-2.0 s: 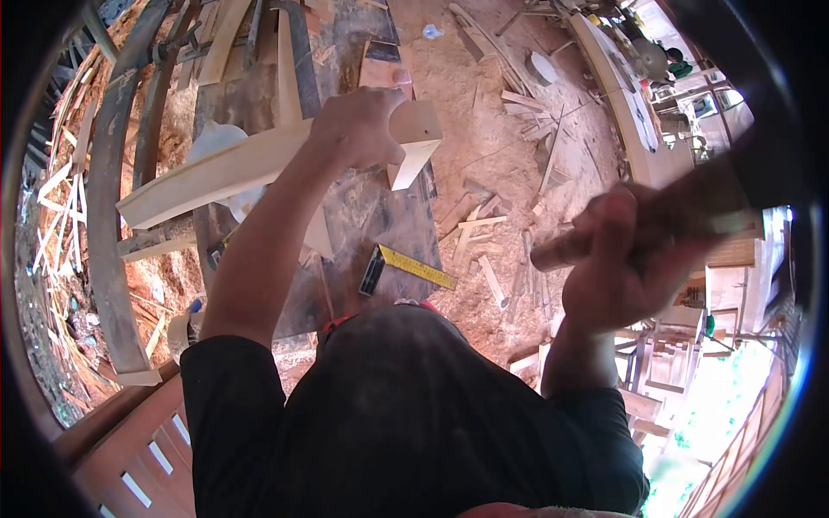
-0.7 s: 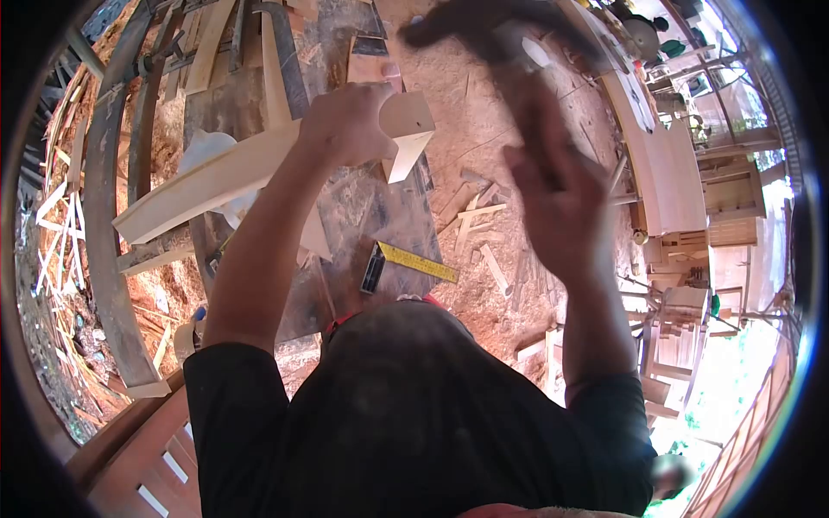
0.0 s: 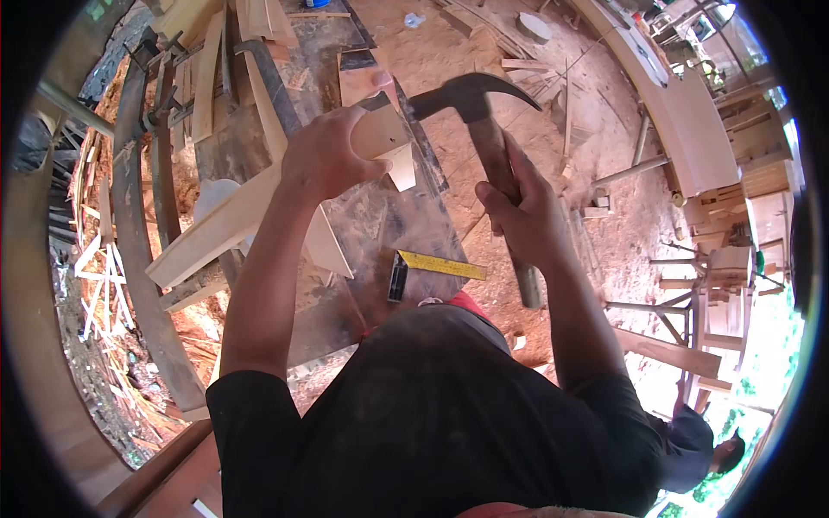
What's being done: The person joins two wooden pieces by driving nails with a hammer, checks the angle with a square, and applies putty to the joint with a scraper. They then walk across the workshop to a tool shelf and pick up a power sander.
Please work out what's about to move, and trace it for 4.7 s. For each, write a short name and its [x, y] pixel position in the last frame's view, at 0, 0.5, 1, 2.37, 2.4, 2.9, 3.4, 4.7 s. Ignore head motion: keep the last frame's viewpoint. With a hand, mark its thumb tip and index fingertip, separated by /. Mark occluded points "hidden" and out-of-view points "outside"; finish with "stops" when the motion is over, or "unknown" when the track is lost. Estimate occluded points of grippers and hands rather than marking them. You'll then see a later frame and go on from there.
claw hammer with wooden handle: [495, 162] [482, 158] [459, 178] [497, 203] [497, 204] [485, 215] [504, 186] [477, 21]
small dark nail: hidden hidden hidden [333, 105] [332, 107] [336, 102] hidden [359, 103]
left hand: [379, 170]/[364, 117] [385, 163]/[362, 114] [385, 161]/[362, 119] [329, 103]/[340, 87] [326, 101]/[338, 86] [341, 108]/[342, 92] [345, 117]/[352, 107] [357, 110]/[359, 106]
right hand: [481, 187]/[492, 144] [472, 180]/[484, 184] [455, 202]/[462, 191] [477, 221]/[490, 220] [478, 221]/[490, 221] [469, 234]/[484, 233] [484, 207]/[503, 204] [463, 77]/outside

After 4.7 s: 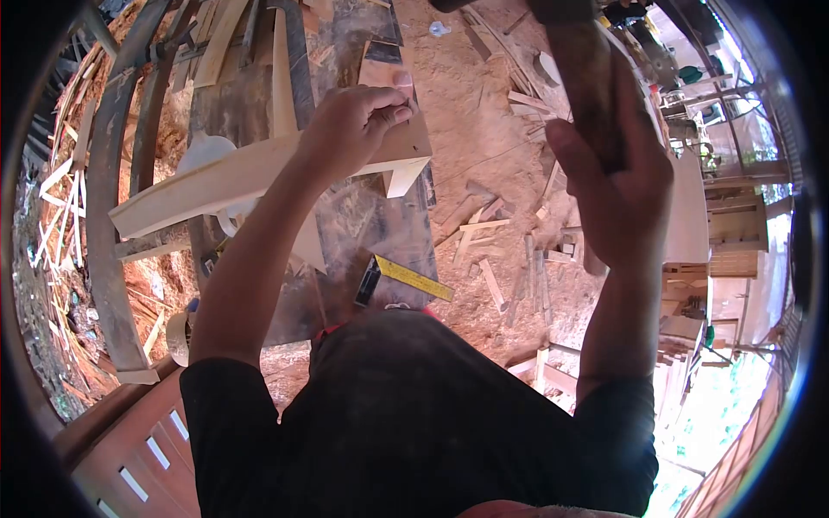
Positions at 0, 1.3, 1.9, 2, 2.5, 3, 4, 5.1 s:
claw hammer with wooden handle: [586, 91] [706, 178] [505, 121] [492, 126] [498, 110] [532, 95] [488, 143] [487, 244]
L-shaped mitered wooden frame: [266, 166] [259, 167] [261, 165] [265, 164] [265, 166] [267, 166] [267, 166] [244, 173]
small dark nail: [407, 105] [414, 122] [414, 122] [414, 122] [414, 122] [414, 122] hidden hidden
left hand: [401, 111]/[401, 107] [404, 165]/[401, 88] [396, 165]/[400, 90] [400, 160]/[407, 84] [402, 161]/[406, 85] [366, 107]/[367, 48] [375, 111]/[384, 56] [415, 177]/[426, 119]
right hand: [550, 133]/[591, 44] [706, 101]/[716, 69] [518, 160]/[526, 93] [511, 161]/[509, 98] [508, 163]/[502, 104] [521, 152]/[545, 79] [500, 185]/[489, 131] [479, 251]/[483, 252]

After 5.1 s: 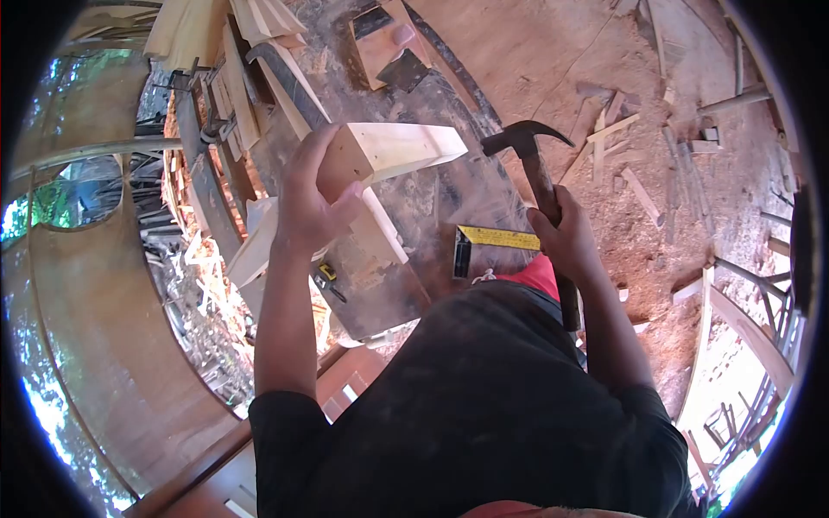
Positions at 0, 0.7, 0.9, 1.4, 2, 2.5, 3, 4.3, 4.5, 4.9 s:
claw hammer with wooden handle: [544, 197] [487, 137] [484, 137] [470, 129] [558, 130] [500, 178] [597, 206] [627, 296] [611, 296] [588, 281]
L-shaped mitered wooden frame: [269, 233] [261, 235] [266, 238] [281, 226] [277, 226] [280, 223] [352, 235] [376, 264] stops
left hand: [368, 188]/[340, 125] [370, 183]/[329, 122] [354, 198]/[315, 146] [354, 192]/[312, 146] [359, 189]/[317, 149] [368, 171]/[324, 132] [349, 226]/[356, 211] [333, 257]/[389, 260] stops
right hand: [531, 212]/[544, 207] [482, 171]/[488, 147] [468, 168]/[478, 155] [448, 168]/[465, 147] [532, 126]/[542, 134] [481, 201]/[501, 193] [570, 216]/[589, 221] [593, 300]/[605, 298] [579, 302]/[593, 301] [557, 293]/[576, 284]

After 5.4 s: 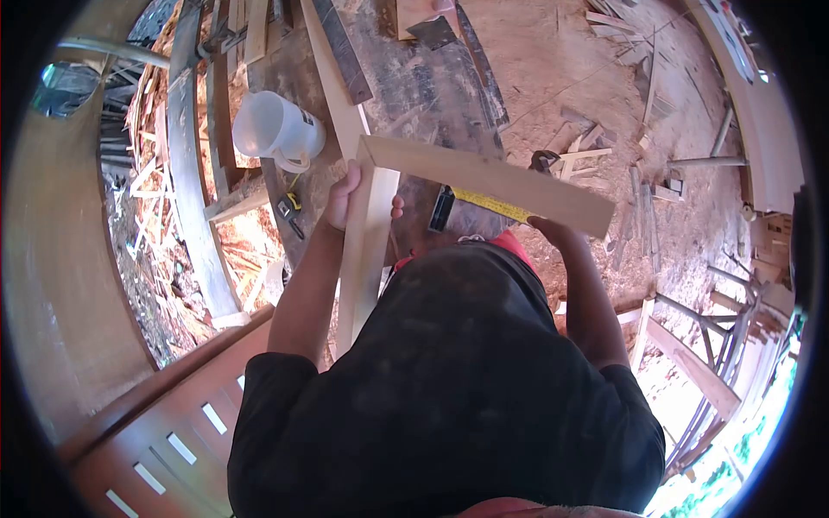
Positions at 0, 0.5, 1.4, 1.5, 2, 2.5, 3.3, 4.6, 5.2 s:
claw hammer with wooden handle: [544, 166] [531, 206] [587, 283] [600, 292] [594, 264] [560, 234] [461, 116] stops
L-shaped mitered wooden frame: [376, 188] [401, 191] [419, 205] [422, 207] [460, 170] [431, 221] [441, 170] [454, 164] [456, 164]
yellow try square with black handle: [475, 201] [475, 201] [563, 205] [598, 209] [587, 165] [510, 186] [428, 216] [488, 205] [496, 201]
left hand: [346, 160]/[390, 165] [392, 172]/[416, 183] [432, 192]/[430, 194] [441, 195]/[434, 192] [460, 163]/[460, 165] [467, 188]/[459, 173] [405, 238]/[385, 233] [450, 215]/[453, 185] [452, 213]/[454, 183]
right hand: [534, 211]/[538, 197] [529, 233]/[531, 230] [590, 257]/[583, 260] [610, 264]/[603, 266] [603, 238]/[594, 239] [563, 233]/[559, 239] [459, 112]/[448, 99] [445, 201]/[442, 203] [449, 198]/[446, 202]

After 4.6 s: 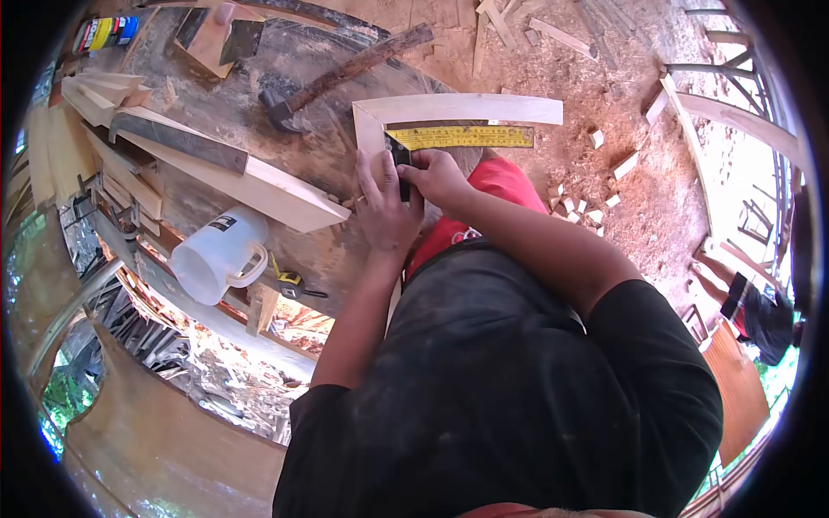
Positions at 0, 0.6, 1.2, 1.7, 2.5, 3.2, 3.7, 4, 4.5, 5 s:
L-shaped mitered wooden frame: [370, 132] [373, 130] [370, 131] [370, 131] [364, 152] [348, 191] [382, 159] stops
yellow try square with black handle: [440, 137] [444, 128] [438, 130] [440, 130] [383, 142] [182, 216] [181, 209] [195, 208] stops
flat metal putty scraper: [241, 41] [241, 41] [241, 41] [241, 41] [241, 41] [241, 41] [241, 41] [241, 41] [241, 42] outside
left hand: [413, 182]/[387, 154] [413, 178]/[386, 151] [413, 176]/[384, 153] [412, 177]/[384, 153] [421, 198]/[375, 167] [233, 191]/[241, 179] [238, 172]/[257, 164] [252, 178]/[266, 174] [250, 111]/[251, 110] [259, 9]/[199, 38]
right hand: [399, 170]/[400, 171] [399, 164]/[401, 169] [398, 164]/[400, 169] [398, 164]/[400, 171] [392, 179]/[395, 163] [329, 153]/[298, 126] [422, 133]/[404, 86] [324, 63]/[318, 28] [248, 41]/[262, 8] outside

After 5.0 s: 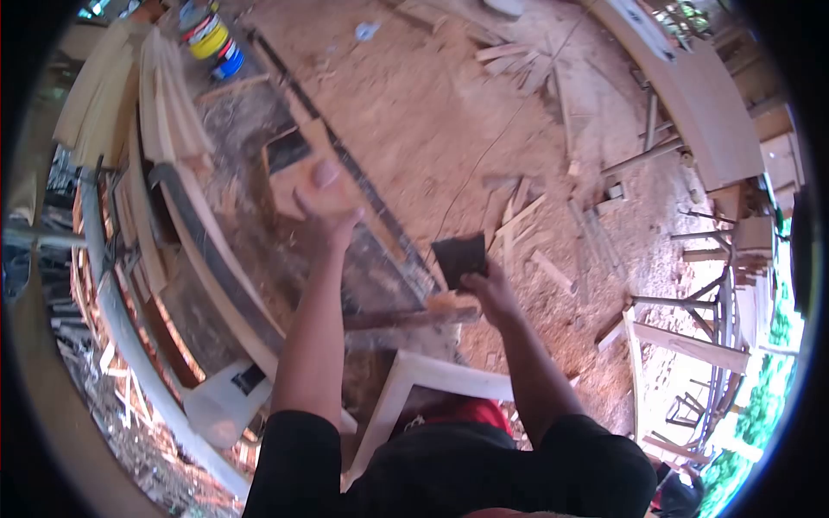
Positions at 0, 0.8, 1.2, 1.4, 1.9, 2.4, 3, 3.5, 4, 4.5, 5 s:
claw hammer with wooden handle: [395, 319] [395, 319] [395, 319] [395, 319] [395, 319] [395, 319] [395, 319] [395, 319] [395, 319] [389, 325] [367, 317]
flat metal putty scraper: [460, 259] [380, 263] [393, 262] [416, 273] [396, 311] [384, 305] [422, 302] [423, 280] [295, 262] [293, 269] [293, 269]
wooden mixing board with pink putty: [311, 179] [322, 246] [333, 243] [332, 246] [326, 277] [317, 289] [314, 262] [285, 216] stops
left hand: [362, 214]/[294, 191] [356, 301]/[285, 270] [319, 259]/[320, 270] [317, 267]/[316, 270] [321, 326]/[313, 310] [312, 339]/[305, 326] [298, 297]/[299, 287] [277, 231]/[272, 245] [290, 338]/[289, 331] [381, 467]/[356, 451] [365, 451]/[356, 445]
right hand: [465, 275]/[462, 255] [384, 272]/[365, 252] [400, 271]/[378, 253] [425, 284]/[408, 257] [415, 335]/[406, 288] [418, 329]/[397, 293] [445, 314]/[447, 301] [439, 291]/[445, 274] [322, 269]/[327, 259] [456, 339]/[447, 319] [426, 311]/[426, 293]

